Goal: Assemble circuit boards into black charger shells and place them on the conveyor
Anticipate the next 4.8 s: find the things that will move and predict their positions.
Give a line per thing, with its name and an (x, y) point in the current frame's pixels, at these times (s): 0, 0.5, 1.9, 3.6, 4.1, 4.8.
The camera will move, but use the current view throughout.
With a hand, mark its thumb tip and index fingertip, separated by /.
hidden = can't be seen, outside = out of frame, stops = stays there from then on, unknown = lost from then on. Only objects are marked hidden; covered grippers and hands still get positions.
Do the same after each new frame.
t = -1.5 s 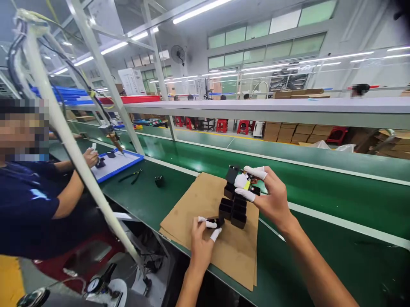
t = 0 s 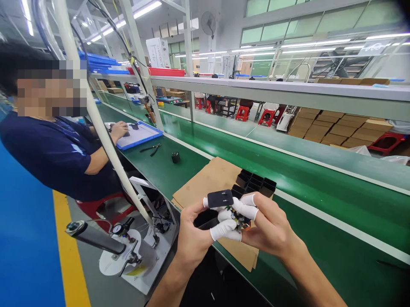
circuit board with black plug cover: (229, 208) (228, 208) (248, 206) (220, 258) (217, 256) (211, 254)
black charger shell: (206, 221) (206, 220) (209, 222) hidden hidden (200, 254)
left hand: (234, 223)/(225, 202) (230, 225)/(224, 203) (219, 240)/(203, 208) unknown
right hand: (229, 219)/(235, 213) (224, 223)/(233, 199) (254, 236)/(245, 192) outside/(215, 234) (219, 304)/(211, 234) (213, 285)/(205, 234)

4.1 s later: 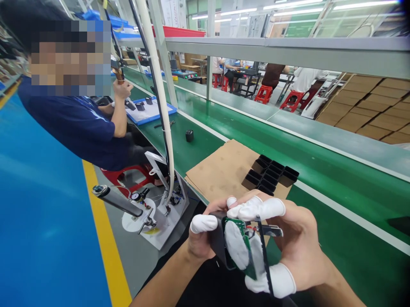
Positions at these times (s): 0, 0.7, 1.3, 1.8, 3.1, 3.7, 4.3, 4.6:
circuit board with black plug cover: (249, 246) (237, 240) (232, 228) (224, 212) (272, 211) (273, 206) (254, 209) (256, 216)
black charger shell: hidden (221, 236) (223, 228) (216, 216) (268, 225) (266, 220) (249, 210) (250, 215)
right hand: (248, 297)/(243, 219) (236, 271)/(233, 218) (221, 251)/(225, 201) (231, 225)/(243, 224) (278, 237)/(273, 227) (275, 225)/(274, 217) (250, 224)/(250, 210) (251, 227)/(251, 213)

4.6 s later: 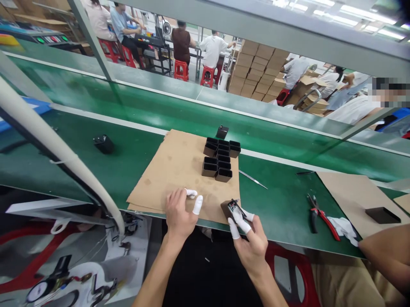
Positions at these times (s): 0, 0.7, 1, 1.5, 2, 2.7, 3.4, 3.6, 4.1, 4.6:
circuit board with black plug cover: (234, 209) (228, 205) (227, 207) (227, 205) (232, 206) (238, 186) (228, 195) stops
black charger shell: (229, 211) (223, 209) (223, 210) (222, 208) (225, 208) (239, 204) (225, 200) stops
right hand: (234, 220)/(231, 210) (230, 220)/(224, 210) (230, 222)/(225, 210) (228, 221)/(224, 211) (230, 218)/(226, 210) (248, 206)/(240, 195) (231, 210)/(231, 201) (231, 210)/(235, 201) (228, 211)/(231, 200) (228, 211)/(231, 207)

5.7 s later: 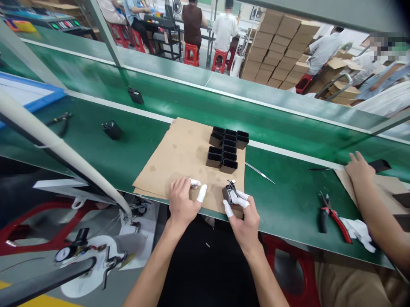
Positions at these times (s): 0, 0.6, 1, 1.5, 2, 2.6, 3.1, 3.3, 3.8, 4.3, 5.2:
circuit board with black plug cover: (232, 190) (231, 190) (230, 189) (230, 190) (237, 197) (233, 197) (238, 201) (230, 199) (227, 195) stops
right hand: (229, 203)/(232, 199) (229, 203)/(234, 199) (229, 204)/(232, 194) (228, 202)/(227, 195) (235, 211)/(235, 205) (233, 209)/(233, 208) (230, 210)/(232, 210) (229, 210)/(230, 210) (228, 209)/(229, 209) (227, 207)/(230, 198) (227, 208)/(230, 204)

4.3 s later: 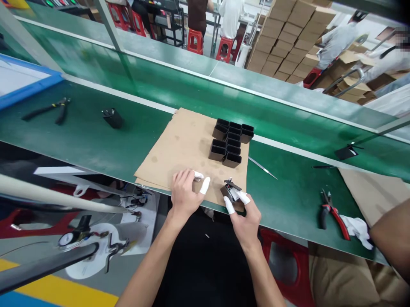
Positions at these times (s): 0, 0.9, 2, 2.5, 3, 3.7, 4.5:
circuit board with black plug cover: (232, 188) (232, 188) (231, 188) (227, 187) (221, 186) (222, 186) (224, 186)
black charger shell: (228, 193) (227, 192) (227, 192) (223, 193) stops
right hand: (230, 199)/(233, 191) (229, 200)/(233, 197) (229, 199)/(233, 194) (229, 200)/(230, 192) (231, 202)/(231, 199) (227, 199)/(229, 194) (228, 200)/(230, 191)

